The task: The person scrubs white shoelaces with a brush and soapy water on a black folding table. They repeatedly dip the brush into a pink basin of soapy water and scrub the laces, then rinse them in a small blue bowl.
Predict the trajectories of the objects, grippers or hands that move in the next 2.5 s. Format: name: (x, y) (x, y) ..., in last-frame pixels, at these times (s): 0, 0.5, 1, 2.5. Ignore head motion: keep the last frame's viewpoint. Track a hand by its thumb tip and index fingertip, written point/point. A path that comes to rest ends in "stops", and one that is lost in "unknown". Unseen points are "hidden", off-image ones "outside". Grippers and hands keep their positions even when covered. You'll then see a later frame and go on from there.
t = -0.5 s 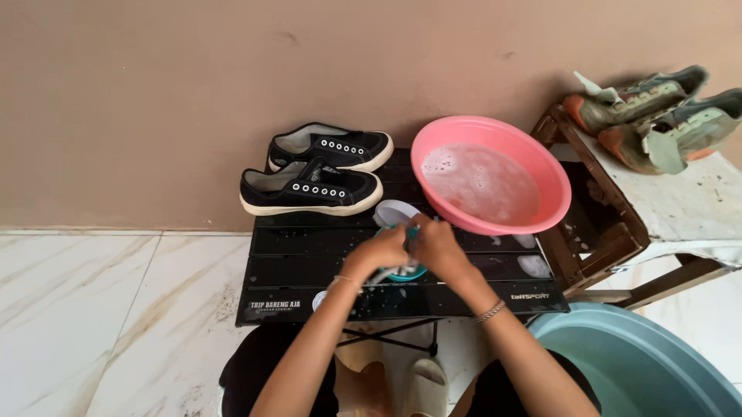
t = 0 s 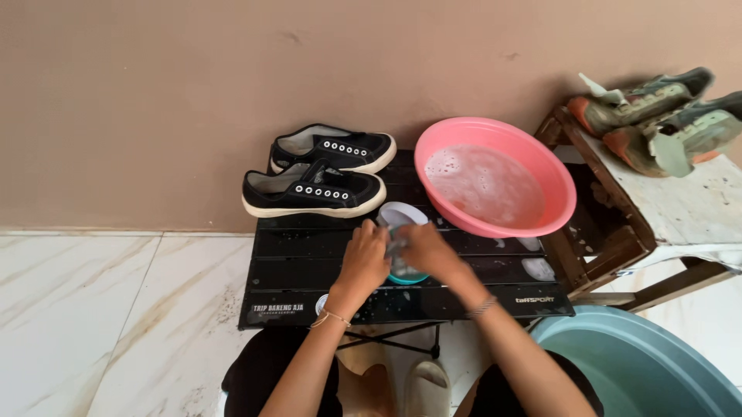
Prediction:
white shoelaces: (399, 251) (399, 257) (400, 254) (340, 214)
left hand: (387, 258)/(382, 245) (386, 254)/(383, 241) (382, 245)/(380, 239) (338, 200)/(333, 208)
right hand: (400, 251)/(394, 241) (405, 267)/(394, 256) (403, 258)/(394, 248) (433, 252)/(429, 239)

